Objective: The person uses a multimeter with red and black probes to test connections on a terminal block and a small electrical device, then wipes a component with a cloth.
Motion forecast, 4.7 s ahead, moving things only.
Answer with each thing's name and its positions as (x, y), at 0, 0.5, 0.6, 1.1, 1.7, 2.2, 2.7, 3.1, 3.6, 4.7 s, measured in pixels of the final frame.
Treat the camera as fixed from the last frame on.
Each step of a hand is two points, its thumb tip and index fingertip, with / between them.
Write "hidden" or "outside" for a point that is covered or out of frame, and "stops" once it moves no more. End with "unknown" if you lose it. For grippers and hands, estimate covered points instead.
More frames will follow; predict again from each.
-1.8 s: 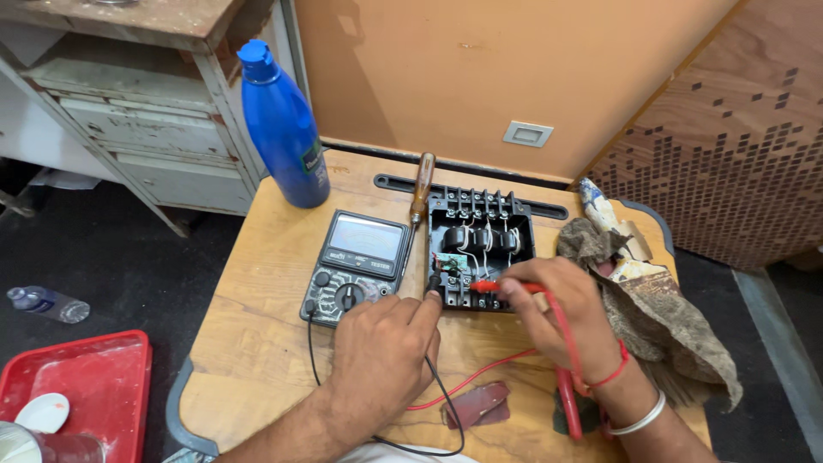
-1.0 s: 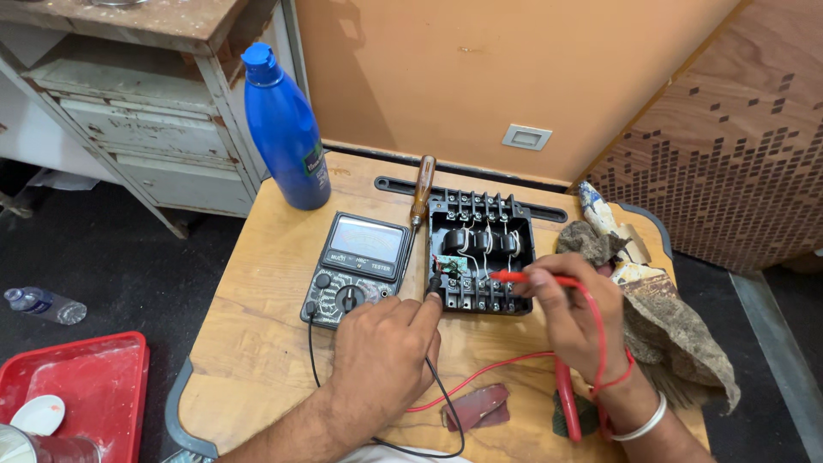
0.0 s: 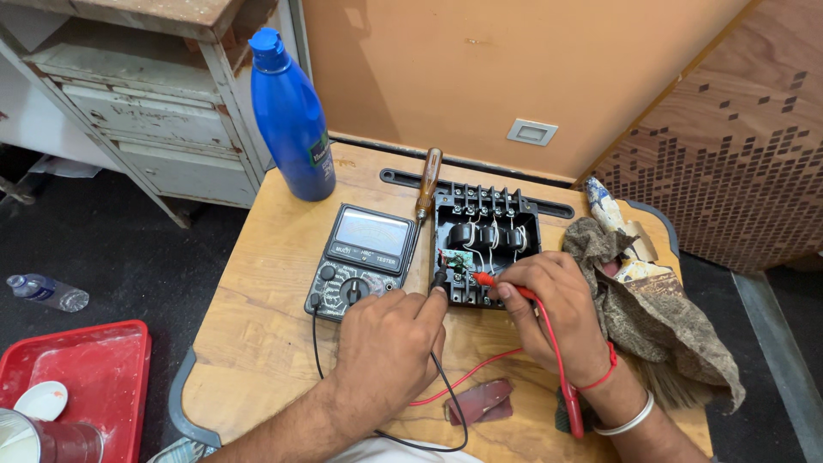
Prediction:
red test probe: (505, 286) (498, 291) (495, 292) (498, 289) (493, 292) (502, 290) (734, 260) (700, 285) (661, 314) (618, 303)
black test probe: (438, 280) (438, 281) (438, 280) (437, 281) (438, 281) (437, 282) (481, 275) (548, 279) (565, 301) (530, 304)
dirty gray-brown cloth: (656, 313) (656, 313) (656, 313) (656, 313) (656, 313) (656, 313) (656, 313) (635, 285) (603, 283) (567, 314)
left hand: (432, 324)/(434, 306) (432, 327)/(435, 305) (431, 327)/(434, 307) (432, 328)/(434, 304) (434, 326)/(434, 308) (433, 329)/(434, 305) (468, 290)/(476, 274) (535, 295)/(554, 268) (525, 329)/(557, 289) (485, 347)/(518, 312)
right hand: (501, 286)/(503, 283) (499, 294)/(500, 294) (493, 297)/(494, 292) (496, 290)/(499, 289) (483, 296)/(490, 286) (501, 299)/(500, 285) (716, 270)/(727, 260) (658, 334)/(684, 320) (604, 303)/(656, 310) (586, 313)/(619, 319)

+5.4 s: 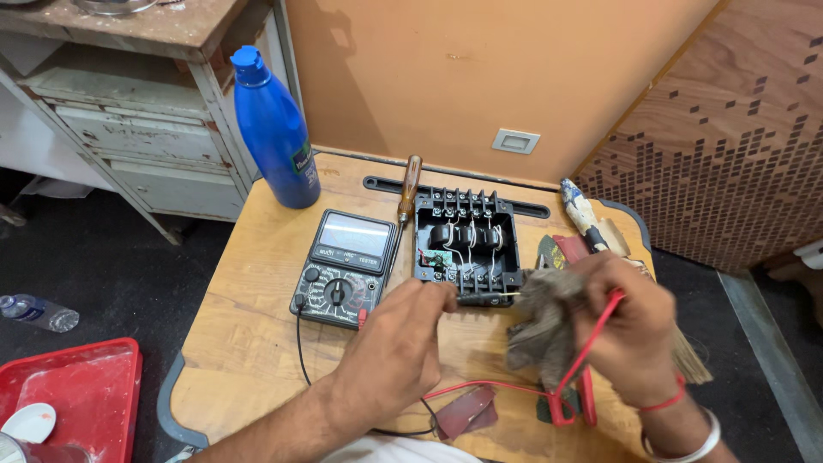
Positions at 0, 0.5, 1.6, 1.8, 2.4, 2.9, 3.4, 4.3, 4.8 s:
red test probe: (615, 297) (589, 298) (546, 269) (587, 238) (528, 268) (525, 262) (488, 238) (495, 250) (500, 257)
black test probe: (468, 300) (475, 307) hidden hidden (435, 313) (463, 265) (440, 246) (449, 278) (449, 267)
dirty gray-brown cloth: (545, 322) (514, 343) (479, 346) (470, 336) (484, 314) (490, 334) (489, 307) (481, 295) (461, 292)
left hand: (425, 322)/(450, 301) (515, 334)/(497, 310) (485, 316)/(494, 300) (475, 296)/(481, 285) (417, 255)/(474, 267) (491, 295)/(504, 281) (463, 284)/(465, 248) (464, 305)/(458, 267) (440, 306)/(448, 257)
right hand: (570, 299)/(605, 313) (528, 316)/(573, 318) (619, 239)/(552, 263) (690, 204)/(612, 240) (606, 235)/(551, 255) (529, 249)/(487, 251) (500, 305)/(498, 296) (486, 269)/(481, 250) (487, 306)/(468, 260)

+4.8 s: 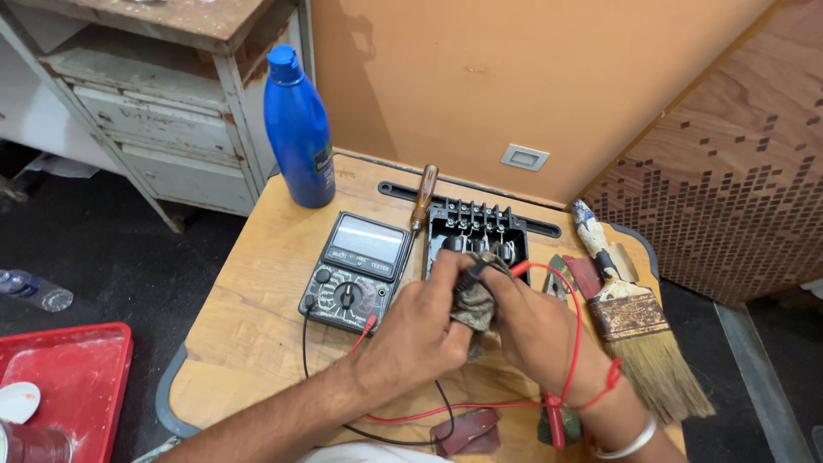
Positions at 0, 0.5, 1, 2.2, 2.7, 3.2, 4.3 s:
red test probe: (517, 270) (529, 277) (494, 248) (516, 306) (533, 294) (563, 263) (622, 272)
black test probe: (468, 277) (481, 284) (415, 248) (415, 266) (405, 267) (453, 289) (467, 319)
dirty gray-brown cloth: (476, 302) (483, 295) (452, 288) (465, 304) (461, 307) (497, 343) (547, 260)
left hand: (457, 314)/(468, 266) (451, 311)/(467, 277) (447, 280)/(436, 260) (452, 293)/(459, 270) (441, 295)/(445, 279) (472, 320)/(475, 305) (472, 332)/(457, 341)
right hand: (500, 317)/(485, 271) (516, 291)/(506, 262) (499, 313)/(482, 287) (521, 322)/(524, 300) (555, 297)/(568, 311) (512, 300)/(553, 307) (566, 264)/(599, 281)

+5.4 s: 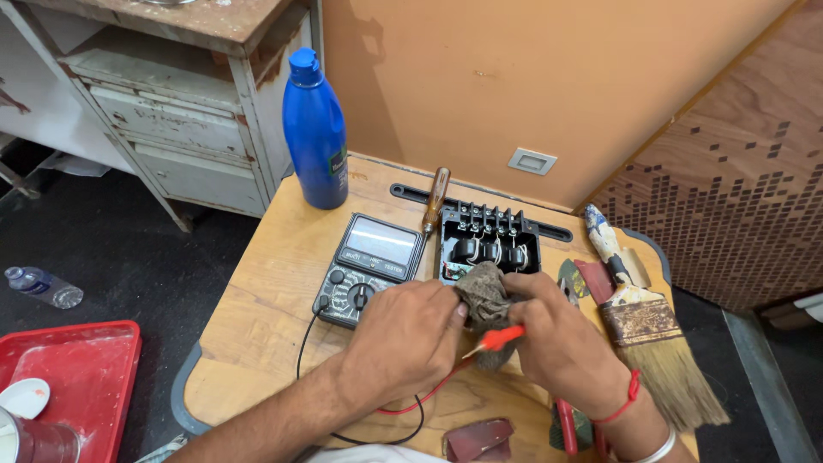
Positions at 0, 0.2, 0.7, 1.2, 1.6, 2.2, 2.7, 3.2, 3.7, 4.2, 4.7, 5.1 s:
red test probe: (505, 336) (498, 344) (618, 269) (552, 293) (618, 287) (604, 303) (614, 271) (623, 267) (614, 273) (639, 241) (535, 288) (520, 315)
black test probe: hidden hidden hidden (482, 321) (457, 297) (477, 302) (497, 308) (502, 307) (500, 304) (441, 266) (437, 288) (407, 258)
dirty gray-brown cloth: (486, 302) (491, 314) (535, 308) (511, 347) (550, 278) (525, 310) (539, 298) (530, 304) (536, 309) (558, 309) (487, 330) (461, 297)
left hand: (460, 313)/(448, 318) (471, 322)/(455, 328) (459, 308)/(463, 291) (477, 341)/(474, 319) (448, 303)/(431, 317) (507, 326)/(494, 331) (484, 320)/(485, 306) (478, 295)/(466, 344) (479, 319)/(483, 305) (448, 266)/(448, 291) (471, 314)/(445, 316) (425, 290)/(421, 292)
right hand: (526, 326)/(520, 312) (519, 324)/(516, 317) (553, 295)/(580, 282) (504, 336)/(539, 323) (561, 281)/(594, 291) (537, 297)/(567, 308) (547, 284)/(576, 287) (533, 300)/(579, 289) (547, 297)/(575, 288) (567, 283)/(599, 272) (556, 296)/(522, 294) (528, 329)/(514, 303)

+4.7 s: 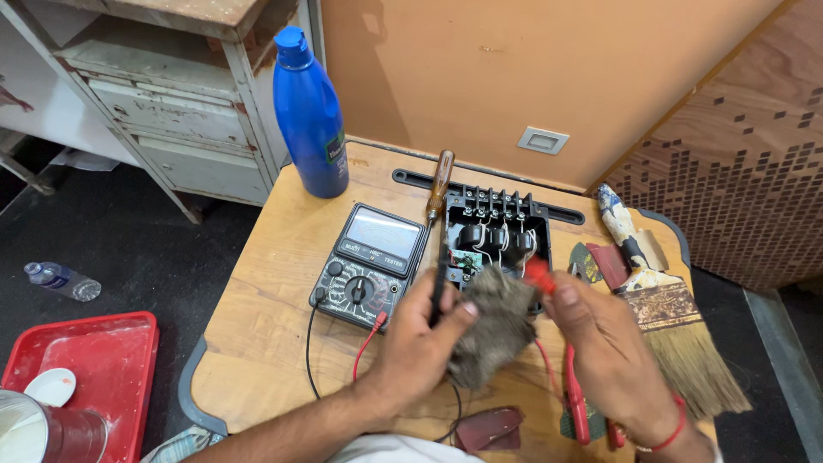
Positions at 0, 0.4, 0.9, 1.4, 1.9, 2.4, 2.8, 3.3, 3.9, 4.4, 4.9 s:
black analog multimeter: (369, 266) (369, 266) (369, 266) (369, 266) (369, 266) (368, 268) (302, 258) (315, 247) stops
red test probe: (543, 279) (527, 308) (513, 307) (507, 308) (579, 278) (531, 280) (524, 289) (471, 323) (533, 294) (483, 300) (483, 281)
black test probe: (440, 280) (407, 250) (410, 255) (408, 253) (419, 266) (396, 286) (323, 266) (419, 289) (452, 269) (463, 265) (492, 251)
dirty gray-brown cloth: (491, 324) (463, 291) (481, 287) (468, 278) (464, 295) (424, 307) (365, 291) (386, 256) stops
left hand: (475, 306)/(448, 309) (426, 283)/(422, 285) (473, 294)/(432, 276) (465, 289)/(428, 283) (443, 313)/(412, 297) (398, 339)/(375, 294) (340, 326)/(310, 275) (414, 309)/(393, 305) (451, 282)/(444, 261) (476, 270)/(482, 246) (344, 299)/(283, 209)
right hand: (565, 287)/(529, 285) (535, 322)/(520, 295) (522, 322)/(520, 301) (519, 317)/(506, 303) (596, 291)/(582, 264) (552, 289)/(531, 272) (540, 296)/(520, 279) (504, 358)/(472, 334) (546, 306)/(538, 283) (472, 326)/(465, 279) (479, 295)/(474, 301)

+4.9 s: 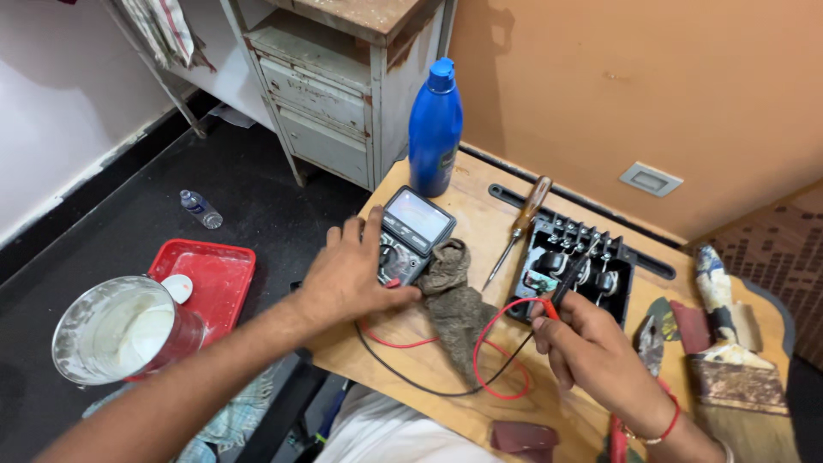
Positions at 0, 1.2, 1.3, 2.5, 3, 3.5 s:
black analog multimeter: (403, 240) (427, 152) (422, 149) (470, 193) (433, 260) (436, 235)
red test probe: (550, 309) hidden hidden (480, 383) (413, 360) hidden
left hand: (413, 293)/(376, 200) (416, 239)/(474, 185) (373, 212)/(459, 169) (503, 253)/(499, 211) (391, 276)/(463, 258) (451, 302)/(405, 181)
right hand: (543, 321)/(537, 326) (500, 299)/(496, 289) (506, 294)/(502, 284) (519, 308)/(515, 296) (527, 269)/(532, 253) (486, 275)/(469, 249)

